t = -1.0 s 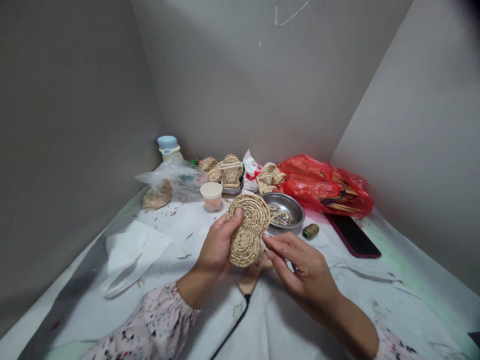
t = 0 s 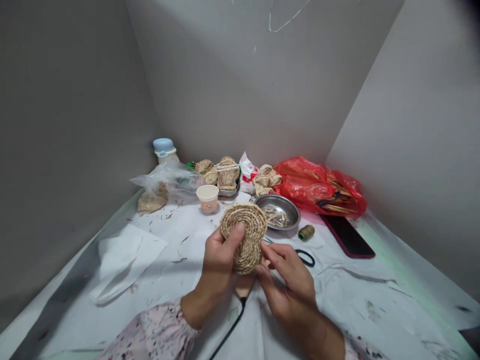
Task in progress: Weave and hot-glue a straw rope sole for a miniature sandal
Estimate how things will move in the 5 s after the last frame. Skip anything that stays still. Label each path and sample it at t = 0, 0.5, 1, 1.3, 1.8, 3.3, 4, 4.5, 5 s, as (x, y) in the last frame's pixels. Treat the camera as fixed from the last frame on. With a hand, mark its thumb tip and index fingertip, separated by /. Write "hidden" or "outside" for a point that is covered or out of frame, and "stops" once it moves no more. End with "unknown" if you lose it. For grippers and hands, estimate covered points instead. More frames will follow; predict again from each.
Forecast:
woven straw rope sole: (245, 236) (245, 235) (247, 234) (247, 234) (249, 235) (259, 235) (266, 238) (259, 242) (259, 243)
left hand: (246, 223)/(246, 226) (259, 235)/(252, 231) (260, 238)/(251, 232) (261, 241)/(251, 231) (264, 242)/(254, 233) (258, 236)/(265, 235) (276, 248)/(278, 237) (262, 235)/(261, 231) (255, 224)/(258, 223)
right hand: (264, 268)/(260, 243) (265, 268)/(262, 243) (266, 267)/(262, 243) (266, 267)/(263, 242) (271, 263)/(264, 245) (274, 248)/(274, 234) (271, 257)/(282, 226) (267, 259)/(273, 231) (267, 258)/(273, 232)

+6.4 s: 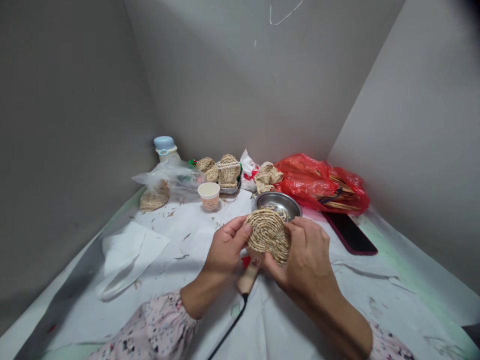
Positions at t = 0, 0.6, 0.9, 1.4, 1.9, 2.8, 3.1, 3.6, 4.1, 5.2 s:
woven straw rope sole: (268, 235) (260, 247) (260, 248) (260, 248) (260, 243) (267, 237) (267, 236) (270, 234) (266, 239) (239, 227)
left hand: (256, 225)/(259, 217) (265, 232)/(262, 228) (267, 231)/(263, 225) (266, 231)/(262, 225) (261, 220)/(264, 225) (257, 220)/(259, 224) (256, 219)/(260, 221) (261, 227)/(260, 223) (281, 252)/(276, 241) (255, 230)/(252, 227)
right hand: (271, 248)/(284, 228) (267, 257)/(270, 238) (268, 258)/(270, 237) (269, 257)/(271, 241) (270, 254)/(274, 230) (273, 249)/(281, 229) (273, 248)/(283, 228) (275, 247)/(287, 227) (275, 253)/(286, 229) (255, 239)/(256, 220)

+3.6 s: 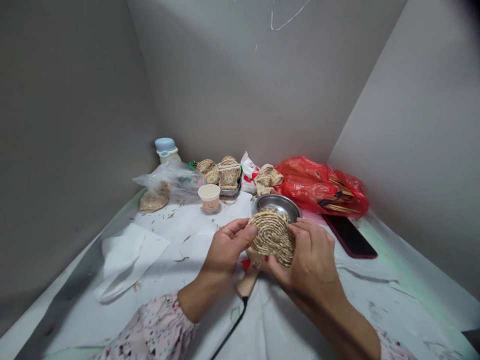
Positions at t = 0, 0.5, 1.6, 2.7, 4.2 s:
woven straw rope sole: (271, 237) (267, 242) (240, 230) stops
left hand: (262, 230)/(261, 225) (281, 255)/(277, 244) (256, 233)/(253, 230) stops
right hand: (276, 250)/(287, 230) (276, 256)/(286, 233) (255, 242)/(257, 223) (255, 243)/(257, 225) (257, 241)/(258, 228)

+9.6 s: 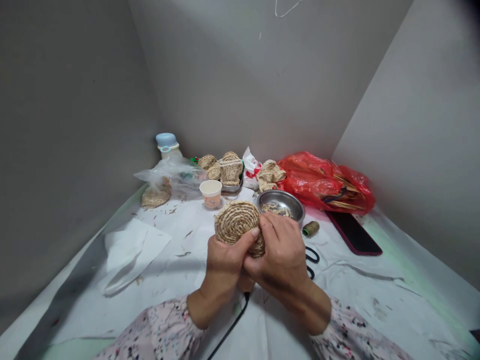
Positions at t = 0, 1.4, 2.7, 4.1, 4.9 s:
woven straw rope sole: (239, 226) (240, 227) (240, 226) (272, 229) (276, 237)
left hand: (259, 230)/(257, 230) (262, 231)/(259, 228) (261, 230)/(257, 228) (269, 234)/(280, 238) (278, 249)/(285, 230)
right hand: (252, 241)/(255, 220) (257, 240)/(255, 219) (256, 239)/(255, 220) (293, 239)/(258, 223) (296, 271)/(241, 229)

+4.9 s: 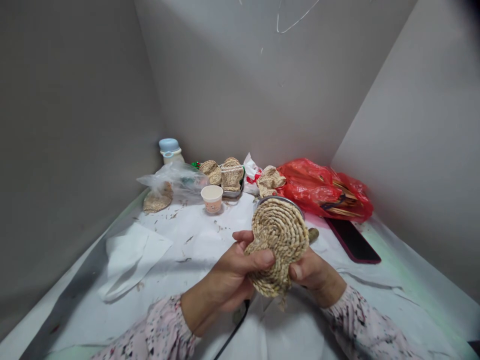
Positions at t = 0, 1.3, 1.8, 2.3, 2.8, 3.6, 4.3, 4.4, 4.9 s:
woven straw rope sole: (277, 245) (279, 244) (276, 244) (278, 246) (264, 228) (260, 223) (258, 231) (257, 232) (257, 238)
left hand: (278, 257)/(285, 238) (281, 251)/(288, 241) (282, 255)/(277, 237) (283, 258)/(282, 241) (270, 232)/(271, 229) (255, 222)/(263, 232) (263, 230)/(263, 234) (260, 228)/(262, 232) (268, 237)/(270, 230)

